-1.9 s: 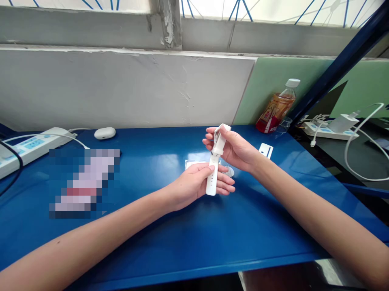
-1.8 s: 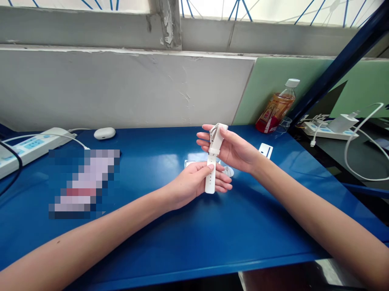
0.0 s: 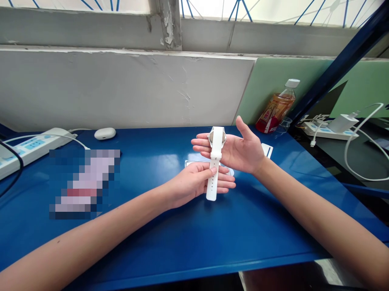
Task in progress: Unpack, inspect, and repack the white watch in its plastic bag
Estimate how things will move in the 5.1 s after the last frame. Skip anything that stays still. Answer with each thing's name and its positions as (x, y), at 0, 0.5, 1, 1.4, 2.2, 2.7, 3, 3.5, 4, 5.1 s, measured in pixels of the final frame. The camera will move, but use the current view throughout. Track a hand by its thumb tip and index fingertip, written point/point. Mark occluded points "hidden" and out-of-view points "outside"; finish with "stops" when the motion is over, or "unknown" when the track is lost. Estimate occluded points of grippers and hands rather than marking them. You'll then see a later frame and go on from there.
white wristwatch: (216, 147) (216, 148) (217, 147) (224, 143) (214, 155) (214, 158) (210, 153) (209, 145) (211, 158) (226, 156)
left hand: (221, 169)/(231, 174) (221, 167)/(231, 173) (222, 167)/(230, 173) (202, 148)/(226, 166) (226, 167)/(227, 168) (219, 164)/(227, 173) (212, 161)/(220, 164) (211, 151)/(215, 155) (201, 163)/(211, 151) (212, 180)/(208, 154)
right hand: (235, 116)/(201, 137) (233, 117)/(201, 136) (224, 131)/(202, 134) (231, 121)/(224, 124) (210, 146)/(204, 146) (233, 118)/(197, 138) (235, 117)/(200, 137) (229, 134)/(212, 132) (216, 159)/(212, 154) (233, 154)/(232, 152)

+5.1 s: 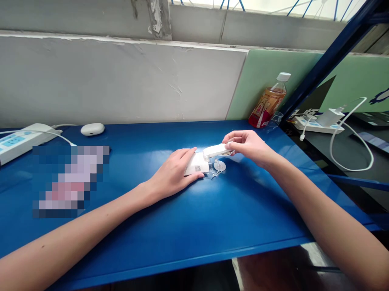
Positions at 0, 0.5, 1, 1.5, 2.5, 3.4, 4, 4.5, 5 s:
white wristwatch: (218, 150) (219, 155) (215, 160) (210, 160) hidden hidden hidden hidden hidden
right hand: (224, 148)/(223, 146) (224, 154)/(223, 152) (219, 167)/(213, 160) (219, 164)/(216, 157) (218, 159)/(209, 159) (208, 172)/(205, 165) (207, 174)/(202, 161) (210, 162)/(202, 157) (215, 157)/(209, 155)

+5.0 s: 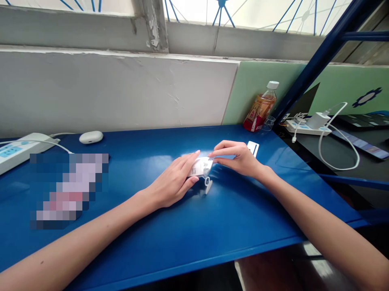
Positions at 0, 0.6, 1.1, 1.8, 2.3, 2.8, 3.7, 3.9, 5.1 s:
white wristwatch: hidden (208, 159) (203, 168) (200, 167) (201, 168) (201, 167) (197, 167) (199, 168) (200, 168)
clear plastic bag with white label: (200, 167) (205, 165) (204, 174) (200, 172) (201, 173) (201, 172) (196, 168) stops
left hand: (198, 179)/(202, 154) (192, 175)/(192, 144) (202, 192)/(202, 157) (201, 193)/(196, 154) (202, 193)/(194, 155) (202, 191)/(195, 155) (199, 181)/(197, 157) stops
right hand: (213, 161)/(208, 159) (215, 148)/(214, 152) (208, 157)/(206, 155) (211, 191)/(201, 155) (211, 190)/(203, 154) (212, 190)/(202, 155) (211, 173)/(205, 161) (212, 177)/(204, 157) (214, 177)/(208, 156)

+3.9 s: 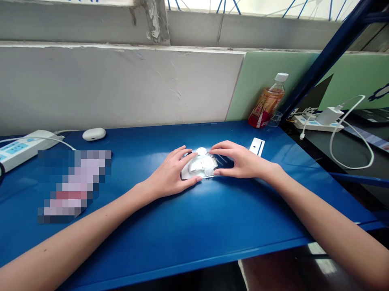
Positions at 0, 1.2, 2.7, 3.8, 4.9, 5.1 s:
left hand: (201, 180)/(198, 155) (201, 178)/(197, 155) (192, 182)/(189, 155) (195, 181)/(194, 155) (198, 183)/(189, 155) (198, 183)/(189, 154)
right hand: (215, 175)/(207, 154) (217, 174)/(210, 153) (218, 180)/(210, 153) (216, 159)/(211, 153) (218, 180)/(210, 154) (217, 181)/(211, 154)

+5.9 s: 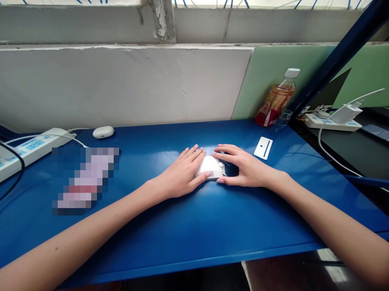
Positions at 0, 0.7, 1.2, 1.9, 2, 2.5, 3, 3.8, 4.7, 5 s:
white wristwatch: hidden hidden hidden hidden hidden (224, 165) (226, 161) (233, 162) (244, 135) (226, 146)
clear plastic bag with white label: (209, 167) (210, 167) (209, 166) (212, 166) (210, 166) (210, 166) (209, 164) (209, 164) (206, 163) (195, 159)
left hand: (210, 176)/(209, 155) (213, 176)/(208, 155) (212, 175)/(208, 155) (211, 174)/(207, 156) (212, 175)/(207, 157) (212, 176)/(209, 160) (211, 175)/(206, 155) (211, 175)/(207, 154) (205, 175)/(199, 149) (213, 164)/(220, 148)
right hand: (219, 182)/(210, 157) (222, 165)/(214, 156) (221, 166)/(210, 160) (228, 162)/(223, 161) (226, 163)/(221, 162) (224, 173)/(218, 164) (235, 163)/(230, 160) (234, 168)/(230, 162) (251, 136)/(242, 134) (232, 148)/(223, 143)

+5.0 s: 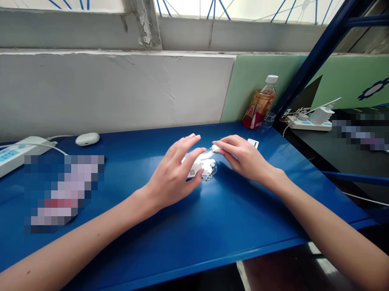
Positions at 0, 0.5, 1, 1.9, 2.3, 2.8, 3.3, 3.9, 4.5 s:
white wristwatch: (214, 150) (219, 146) (196, 140) (198, 145) stops
left hand: (201, 169)/(207, 152) (203, 160)/(212, 163) (204, 154)/(217, 163) (205, 160)/(220, 173) (205, 161)/(219, 174) (206, 161)/(219, 170) stops
right hand: (220, 152)/(211, 147) (213, 150)/(216, 145) (193, 115)/(175, 129) (199, 125)/(176, 131) (206, 117)/(178, 138) (213, 116)/(180, 135) (211, 113)/(177, 134) (209, 114)/(176, 138) (201, 128)/(178, 135)

